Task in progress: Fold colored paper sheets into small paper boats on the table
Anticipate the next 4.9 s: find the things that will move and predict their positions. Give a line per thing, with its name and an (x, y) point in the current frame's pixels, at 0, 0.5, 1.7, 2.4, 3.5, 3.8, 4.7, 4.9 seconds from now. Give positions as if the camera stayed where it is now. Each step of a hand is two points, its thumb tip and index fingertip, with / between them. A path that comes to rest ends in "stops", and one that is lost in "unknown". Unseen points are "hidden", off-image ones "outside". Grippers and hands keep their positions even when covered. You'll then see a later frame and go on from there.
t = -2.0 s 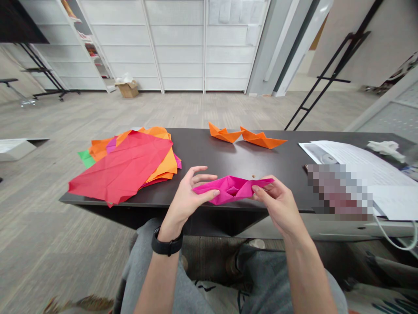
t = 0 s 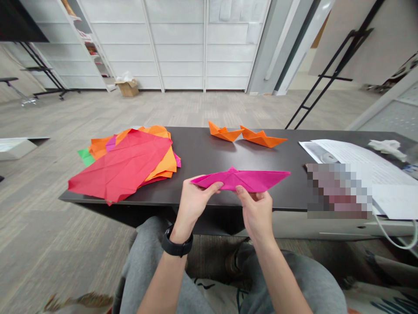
magenta paper boat: (235, 181) (236, 179) (228, 176) (228, 178) (219, 139) stops
left hand: (224, 183)/(220, 180) (217, 176)/(214, 177) (213, 181)/(195, 158) (211, 182)/(212, 167) (205, 180)/(204, 164) (205, 178)/(203, 164) (206, 178)/(205, 165) (207, 178)/(205, 167)
right hand: (237, 184)/(240, 181) (249, 179)/(249, 181) (242, 183)/(247, 171) (244, 186)/(244, 184) (226, 148)/(227, 140) (229, 146)/(226, 142) (237, 181)/(234, 177) (232, 182)/(230, 180)

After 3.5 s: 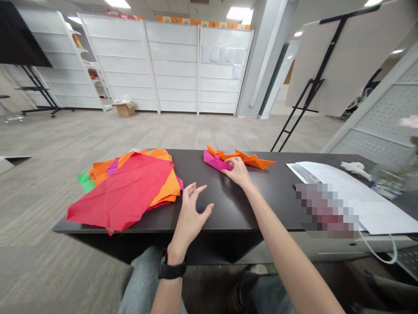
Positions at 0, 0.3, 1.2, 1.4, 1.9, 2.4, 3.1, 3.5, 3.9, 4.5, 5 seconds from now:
red paper sheet: (124, 190) (124, 190) (124, 190) (124, 190) (132, 187) (125, 194) (233, 224) (236, 239) (227, 228) (234, 212) (233, 204)
left hand: (209, 204)/(207, 188) (208, 202)/(206, 188) (209, 202)/(208, 189) (211, 202)/(208, 191) (137, 224)/(118, 207) (96, 232)/(106, 227) (246, 277)/(257, 262) outside/(236, 245) (195, 265)/(207, 220) (207, 219)/(204, 226) (212, 219)/(207, 212)
right hand: (224, 170)/(224, 163) (226, 168)/(224, 165) (237, 204)/(234, 199) (233, 205)/(231, 202) (237, 201)/(235, 201) (240, 204)/(236, 203) (263, 225)/(250, 208) (262, 234)/(251, 226) (260, 238)/(251, 225) (263, 234)/(255, 226) (263, 214)/(256, 211)

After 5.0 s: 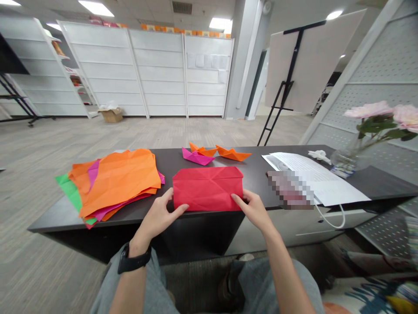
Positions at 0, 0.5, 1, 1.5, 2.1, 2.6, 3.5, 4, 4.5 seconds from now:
red paper sheet: (208, 189) (206, 193) (205, 191) (202, 196) (204, 198) (204, 199) (200, 196) stops
left hand: (186, 202)/(183, 197) (184, 200)/(186, 196) (214, 239)/(223, 211) (207, 234)/(213, 206) (192, 234)/(204, 212) (184, 222)/(197, 204) (182, 198)/(181, 207) (187, 203)/(183, 192) (186, 204)/(184, 186)
right hand: (232, 194)/(228, 194) (230, 195)/(228, 196) (224, 200)/(221, 193) (228, 197)/(227, 192) (210, 213)/(204, 198) (218, 212)/(213, 198) (220, 207)/(216, 209) (220, 199)/(222, 181) (222, 192)/(224, 188)

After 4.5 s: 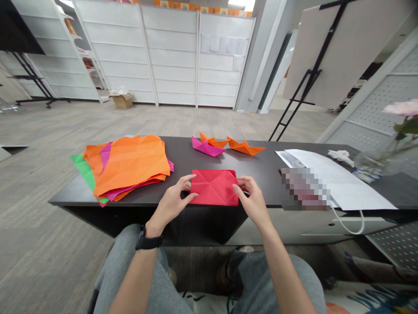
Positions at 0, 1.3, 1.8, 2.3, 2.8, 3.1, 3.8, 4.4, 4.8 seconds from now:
left hand: (196, 194)/(194, 175) (194, 192)/(196, 184) (193, 189)/(194, 192) (190, 207)/(199, 199) (195, 207)/(202, 206) (193, 201)/(200, 200) (193, 188)/(194, 192) (196, 187)/(192, 185) (195, 189)/(194, 192)
right hand: (233, 185)/(236, 181) (243, 181)/(238, 184) (232, 192)/(231, 184) (231, 206)/(223, 206) (228, 207)/(222, 207) (226, 205)/(223, 205) (225, 207)/(223, 201) (232, 188)/(232, 199) (234, 184)/(230, 189)

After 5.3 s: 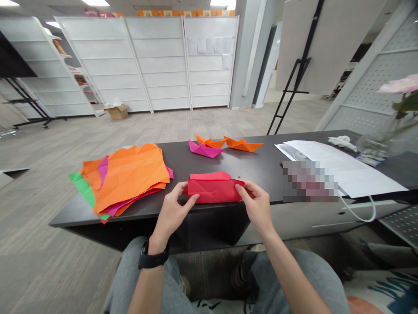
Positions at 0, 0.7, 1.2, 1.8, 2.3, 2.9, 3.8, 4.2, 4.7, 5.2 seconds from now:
red paper sheet: (214, 188) (215, 190) (212, 185) (208, 184) (208, 184) (210, 202) (211, 198) (210, 197) (206, 196) (205, 197)
left hand: (197, 193)/(195, 187) (195, 186)/(193, 183) (198, 195)/(199, 187) (192, 194)/(197, 188) (210, 209)/(212, 193) (198, 195)/(194, 179) (191, 191)/(183, 188) (187, 194)/(182, 195) (184, 195)/(178, 198) (182, 196)/(175, 198)
right hand: (236, 185)/(234, 188) (237, 183)/(232, 184) (229, 177)/(230, 166) (225, 197)/(219, 188) (224, 192)/(219, 191) (225, 196)/(224, 173) (224, 185)/(225, 182) (228, 199)/(233, 195) (236, 195)/(233, 200) (237, 191)/(235, 184)

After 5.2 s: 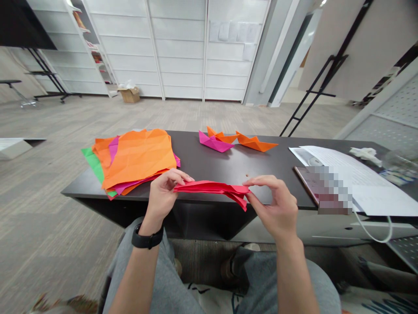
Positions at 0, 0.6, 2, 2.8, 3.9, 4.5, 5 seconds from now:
red paper sheet: (214, 190) (216, 188) (222, 178) stops
left hand: (190, 186)/(183, 186) (192, 183)/(184, 184) (212, 169)/(211, 163) (236, 210)/(229, 183) (212, 192)/(215, 178) (208, 185)/(213, 178) (205, 181)/(202, 164)
right hand: (248, 189)/(248, 182) (244, 188)/(239, 188) (234, 170)/(236, 164) (225, 185)/(224, 172) (226, 183)/(229, 170) (222, 192)/(222, 178) (233, 189)/(237, 170)

